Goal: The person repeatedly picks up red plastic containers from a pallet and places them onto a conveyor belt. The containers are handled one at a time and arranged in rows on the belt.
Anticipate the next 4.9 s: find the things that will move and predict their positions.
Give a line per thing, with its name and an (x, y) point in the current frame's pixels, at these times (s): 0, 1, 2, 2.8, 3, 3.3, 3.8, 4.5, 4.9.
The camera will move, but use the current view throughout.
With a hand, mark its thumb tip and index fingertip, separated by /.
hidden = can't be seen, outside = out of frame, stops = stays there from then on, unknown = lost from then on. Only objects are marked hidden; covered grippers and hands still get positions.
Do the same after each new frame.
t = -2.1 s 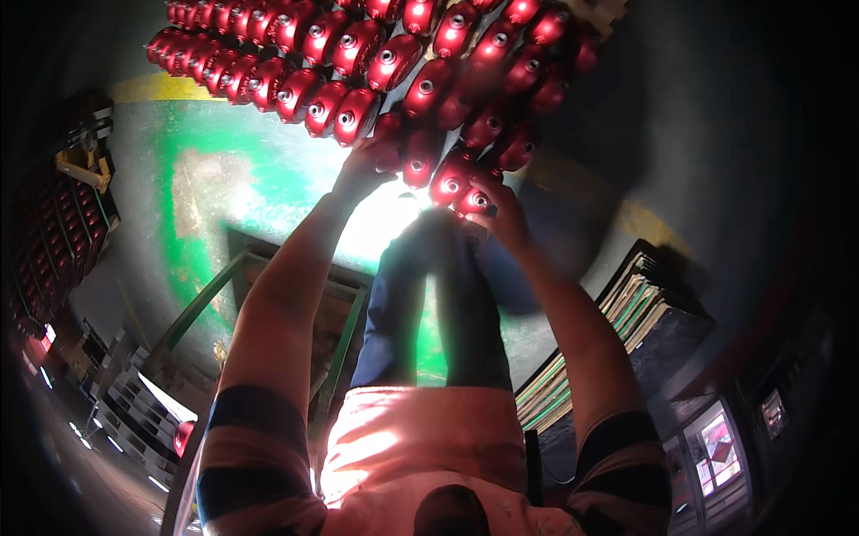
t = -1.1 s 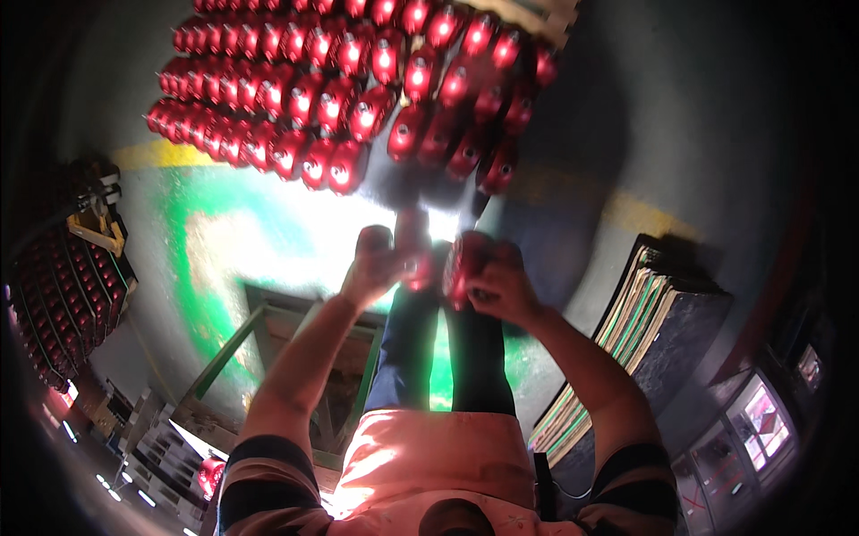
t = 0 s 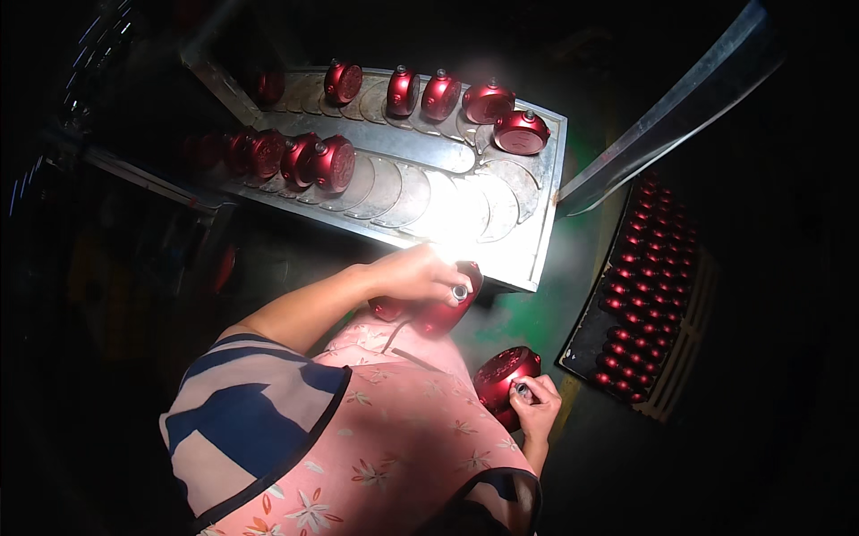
red plastic container: (389, 306) (377, 199) (255, 140) (330, 137) (341, 116) (337, 35) (386, 70) (396, 67) (396, 67)
red plastic container: (448, 299) (430, 175) hidden hidden hidden hidden hidden hidden hidden
red plastic container: (507, 377) (475, 176) hidden hidden hidden hidden hidden hidden hidden
red plastic container: (505, 413) (495, 190) (511, 72) (435, 81) (420, 77) (426, 69) (427, 86) (437, 64) (437, 64)
left hand: (447, 305)/(463, 293) (431, 189)/(434, 167) (320, 138)/(328, 130) (356, 197)/(358, 185) (352, 185)/(354, 175) (343, 114)/(346, 102) (412, 89)/(421, 78) (396, 210)/(413, 191) (450, 203)/(461, 189)
right hand: (515, 394)/(519, 381) (488, 185)/(481, 164) (572, 41)/(573, 32) (453, 94)/(457, 75) (425, 94)/(434, 78) (441, 88)/(438, 76) (441, 92)/(443, 80) (467, 120)/(468, 98) (568, 258)/(576, 235)

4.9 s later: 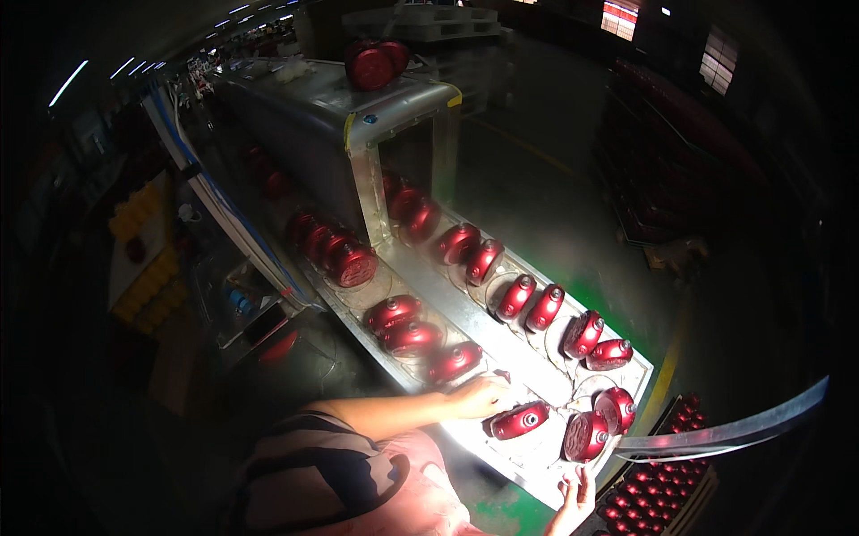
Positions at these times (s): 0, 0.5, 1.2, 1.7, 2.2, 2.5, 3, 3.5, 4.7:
red plastic container: hidden (599, 506) (599, 506) (608, 502) (608, 506) (621, 510) (649, 517) outside (376, 317)
red plastic container: hidden (592, 516) (592, 516) (592, 516) (594, 514) (609, 522) (634, 529) outside (436, 331)
red plastic container: hidden (581, 527) (581, 527) (581, 527) (586, 525) outside outside outside (482, 403)
red plastic container: hidden outside outside (573, 535) outside outside outside outside (486, 441)
left hand: (504, 408)/(517, 400) (522, 529)/(526, 528) (609, 509)/(614, 506) (604, 509)/(607, 515) (597, 514)/(599, 519) (611, 522)/(613, 522) (630, 529)/(638, 531) outside (431, 327)/(446, 319)
right hand: (570, 480)/(585, 465) outside outside (578, 531)/(587, 530) (588, 528)/(593, 527) outside outside outside (492, 414)/(496, 396)

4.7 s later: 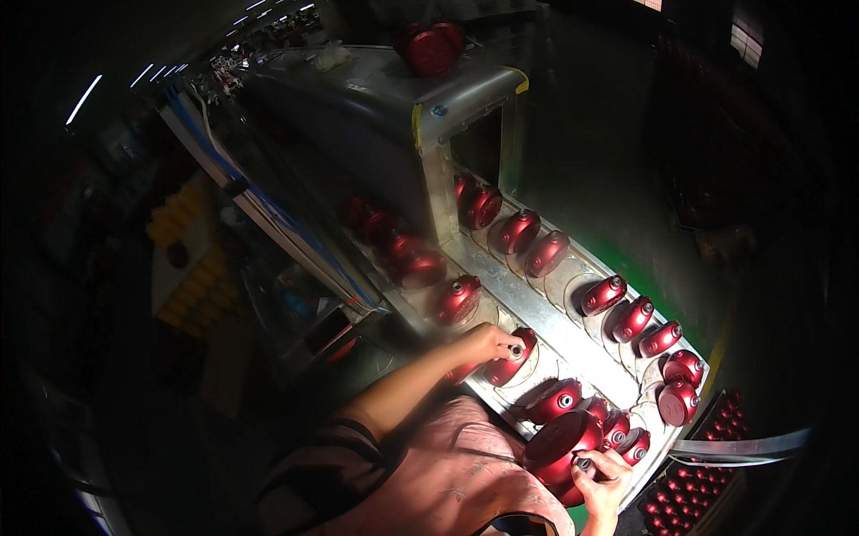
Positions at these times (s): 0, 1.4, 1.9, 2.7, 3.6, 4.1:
red plastic container: (460, 370) (531, 347) stops
red plastic container: (511, 356) (495, 343) (527, 365) (532, 361) (594, 431) (594, 431)
red plastic container: (564, 445) (611, 487) (620, 494) (600, 510) (612, 520) (645, 494)
red plastic container: (569, 488) (607, 525) (617, 529) outside hidden hidden
left hand: (509, 358)/(523, 345) (490, 339)/(491, 322) (516, 362)/(520, 342) (532, 359)/(541, 339) (579, 281)/(589, 248) (566, 277)/(558, 244)
right hand: (578, 469)/(584, 455) (623, 506)/(625, 500) (636, 504)/(641, 495) (609, 532)/(621, 523) (623, 535)/(625, 531) (653, 501)/(658, 492)

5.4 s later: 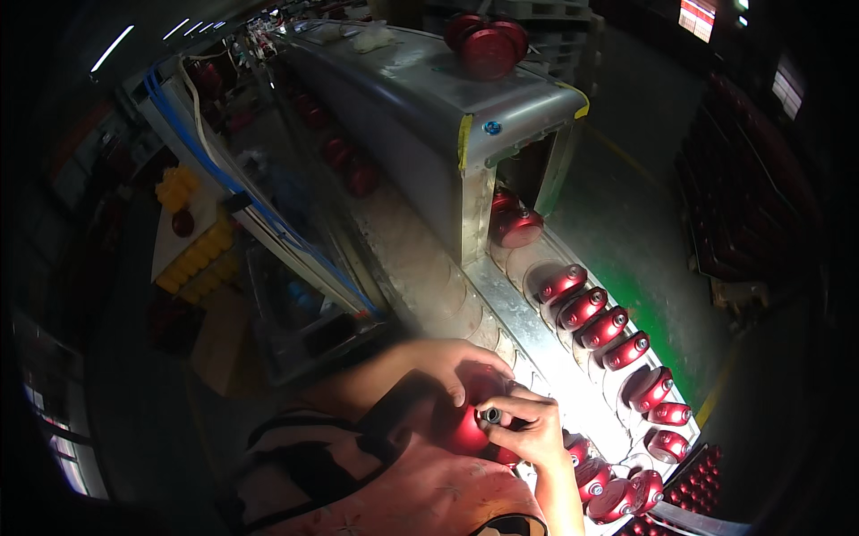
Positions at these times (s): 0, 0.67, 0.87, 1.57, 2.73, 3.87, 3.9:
red plastic container: (470, 410) (489, 418) (496, 421) (506, 414) (572, 480) hidden hidden
red plastic container: (507, 440) (523, 440) (532, 427) (522, 442) (593, 502) hidden hidden
left hand: (457, 409)/(512, 380) (460, 430)/(521, 394) (471, 432)/(532, 387) (495, 417)/(526, 402) (571, 490)/(593, 478) (591, 509)/(596, 507) (593, 510)/(599, 508)
right hand: (489, 423)/(482, 407) (504, 432)/(496, 416) (510, 430)/(506, 414) (508, 417)/(514, 401) outside outside outside

